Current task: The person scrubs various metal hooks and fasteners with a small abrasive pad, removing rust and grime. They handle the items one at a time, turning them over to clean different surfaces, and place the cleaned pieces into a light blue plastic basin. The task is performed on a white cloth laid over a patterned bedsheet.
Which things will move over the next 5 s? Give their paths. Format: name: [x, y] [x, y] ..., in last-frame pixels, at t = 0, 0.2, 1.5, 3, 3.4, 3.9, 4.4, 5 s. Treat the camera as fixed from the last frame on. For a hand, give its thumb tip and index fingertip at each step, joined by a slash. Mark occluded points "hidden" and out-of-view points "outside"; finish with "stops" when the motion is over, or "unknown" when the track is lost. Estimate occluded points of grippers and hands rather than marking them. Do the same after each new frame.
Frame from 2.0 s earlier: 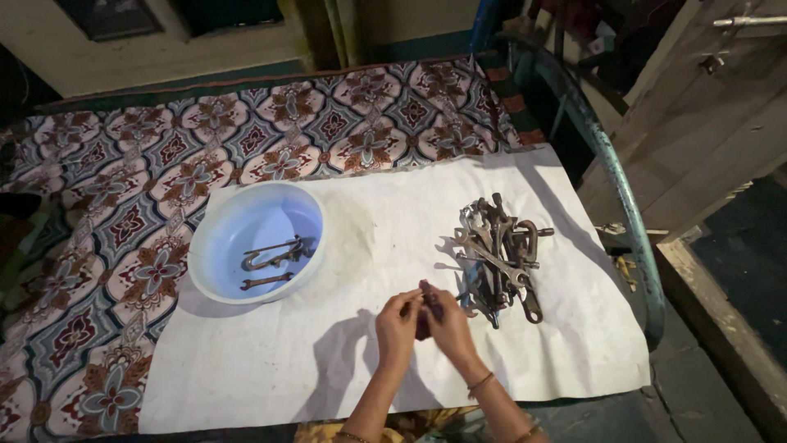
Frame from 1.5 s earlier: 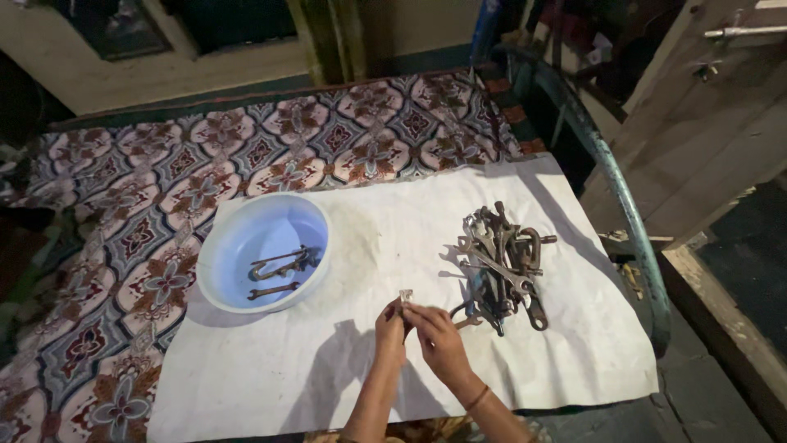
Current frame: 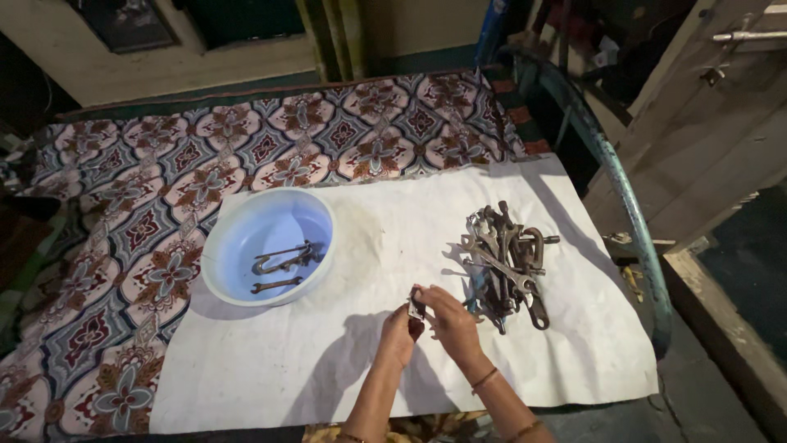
small maroon abrasive pad: [417, 326] hidden hidden [430, 307] [431, 311] [425, 325] [425, 316] hidden
left hand: [408, 304]/[414, 306] [406, 303]/[412, 304] [399, 299]/[410, 300] [403, 300]/[403, 290] [406, 300]/[405, 294] [406, 301]/[404, 296] [413, 298]/[416, 295] [403, 298]/[400, 288]
right hand: [428, 315]/[421, 297] [425, 319]/[408, 316] [412, 319]/[404, 310] [436, 302]/[432, 298] [437, 297]/[435, 294] [423, 309]/[419, 300] [437, 298]/[434, 290] [428, 312]/[426, 297]

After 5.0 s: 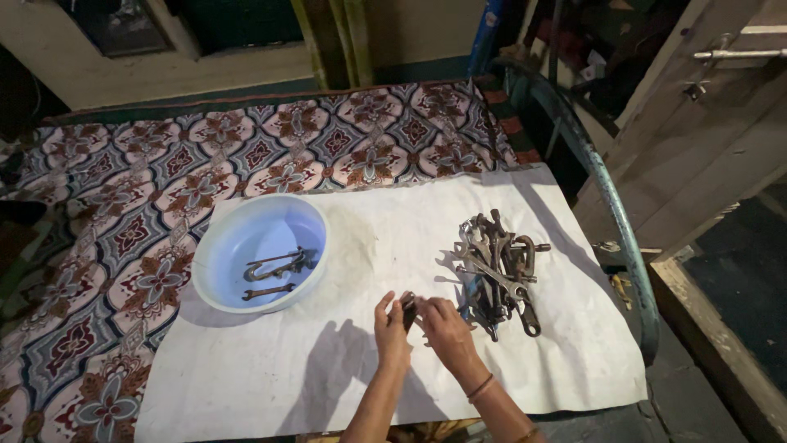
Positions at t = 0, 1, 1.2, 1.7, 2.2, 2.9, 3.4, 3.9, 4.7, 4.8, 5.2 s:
small rusty metal latch bracket: [408, 309] [379, 298] [372, 299] [383, 306] [395, 303] [407, 298] [423, 296] [428, 315] [414, 315] stops
small maroon abrasive pad: hidden [384, 316] [374, 315] [394, 332] [410, 327] [414, 322] [426, 314] [444, 307] [417, 325] stops
left hand: [397, 303]/[395, 293] [377, 305]/[376, 293] [371, 308]/[364, 292] [378, 310]/[375, 298] [392, 308]/[387, 295] [406, 309]/[402, 292] [416, 307]/[416, 299] [419, 317]/[426, 312] [409, 313]/[415, 312] stops
right hand: [423, 317]/[421, 302] [393, 302]/[387, 294] [387, 315]/[377, 310] [393, 312]/[392, 305] [418, 304]/[419, 298] [418, 312]/[416, 296] [425, 306]/[428, 298] [436, 306]/[434, 298] [427, 314]/[428, 306] [417, 332]/[413, 321] [415, 330]/[410, 320]

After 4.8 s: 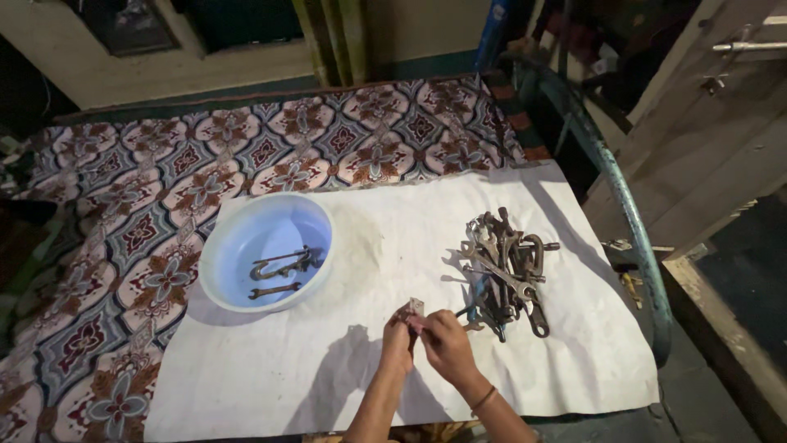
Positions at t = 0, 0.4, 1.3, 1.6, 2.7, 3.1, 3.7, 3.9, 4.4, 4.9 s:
small rusty metal latch bracket: [414, 309] [417, 310] [423, 313] [420, 311] [419, 311] [416, 316] [418, 314] [428, 321] [416, 312] [413, 312]
small maroon abrasive pad: [417, 324] [417, 322] [431, 313] [429, 314] [429, 312] [424, 322] [426, 323] [438, 312] [425, 322] [418, 326]
right hand: [423, 332]/[419, 321] [421, 330]/[415, 320] [430, 316]/[430, 310] [429, 315]/[429, 309] [433, 321]/[432, 307] [432, 330]/[428, 317] [438, 329]/[431, 315] [448, 314]/[442, 297] [450, 338]/[430, 317] [438, 336]/[421, 325]

